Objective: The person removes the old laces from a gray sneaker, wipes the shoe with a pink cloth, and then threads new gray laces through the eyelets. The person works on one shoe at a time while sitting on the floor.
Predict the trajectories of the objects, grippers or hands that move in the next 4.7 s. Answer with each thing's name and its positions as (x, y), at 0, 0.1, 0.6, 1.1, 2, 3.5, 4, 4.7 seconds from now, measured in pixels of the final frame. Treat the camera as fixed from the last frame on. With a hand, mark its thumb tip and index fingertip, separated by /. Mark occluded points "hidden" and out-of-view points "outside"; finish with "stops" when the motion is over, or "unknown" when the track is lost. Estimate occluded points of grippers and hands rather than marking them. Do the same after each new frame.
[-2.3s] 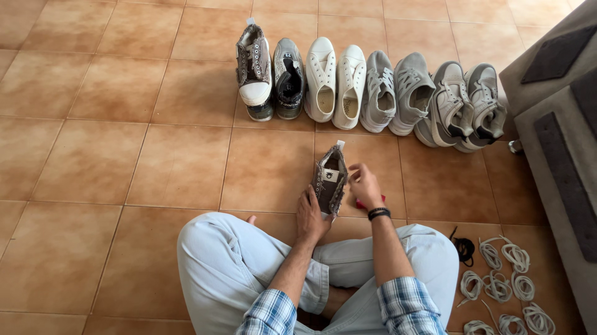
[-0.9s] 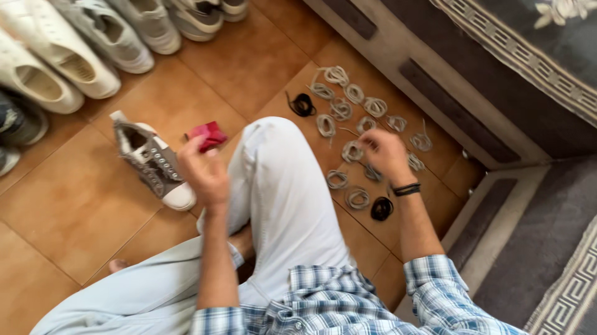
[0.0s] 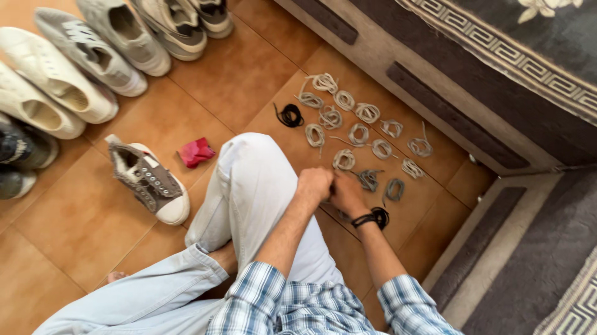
gray canvas sneaker with white toe cap: (150, 183) (150, 183) (150, 183) (150, 183) (150, 183) (132, 195) (131, 197) (122, 205)
light gray shoelace: (268, 189) (262, 189) (223, 186) (137, 221) (125, 226) (184, 193) (187, 191) (101, 239)
left hand: (325, 185)/(326, 178) (331, 181)/(331, 172) (215, 183)/(215, 177) (107, 234)/(112, 233) (116, 233)/(118, 227) (144, 218)/(139, 218) (141, 219)/(140, 216) (50, 267)/(46, 264)
right hand: (329, 189)/(330, 179) (332, 183)/(332, 172) (233, 175)/(233, 167) (151, 192)/(147, 188) (131, 223)/(126, 220) (130, 214)/(128, 214) (131, 217)/(134, 214) (144, 216)/(147, 210)

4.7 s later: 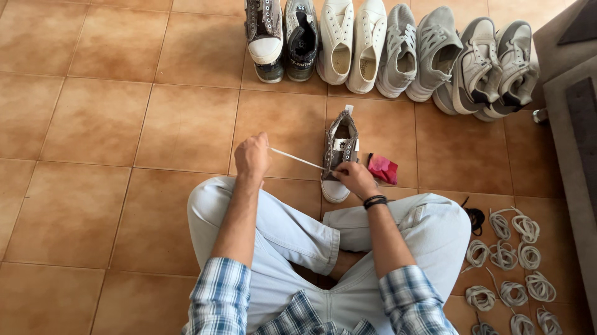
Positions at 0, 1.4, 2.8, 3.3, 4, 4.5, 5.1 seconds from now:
light gray shoelace: (303, 161) (321, 168) (326, 166) (330, 163) (301, 156) stops
left hand: (264, 147)/(266, 144) (282, 148)/(282, 151) (338, 160)/(338, 159) (326, 155)/(326, 155) (341, 167)/(342, 167) (343, 169)/(342, 166) (337, 177)/(338, 174)
right hand: (336, 174)/(338, 171) (361, 179)/(363, 174) (378, 164)/(375, 169) (377, 162)/(375, 164) (347, 166)/(348, 169) (347, 165)/(348, 169) (342, 173)/(356, 155)

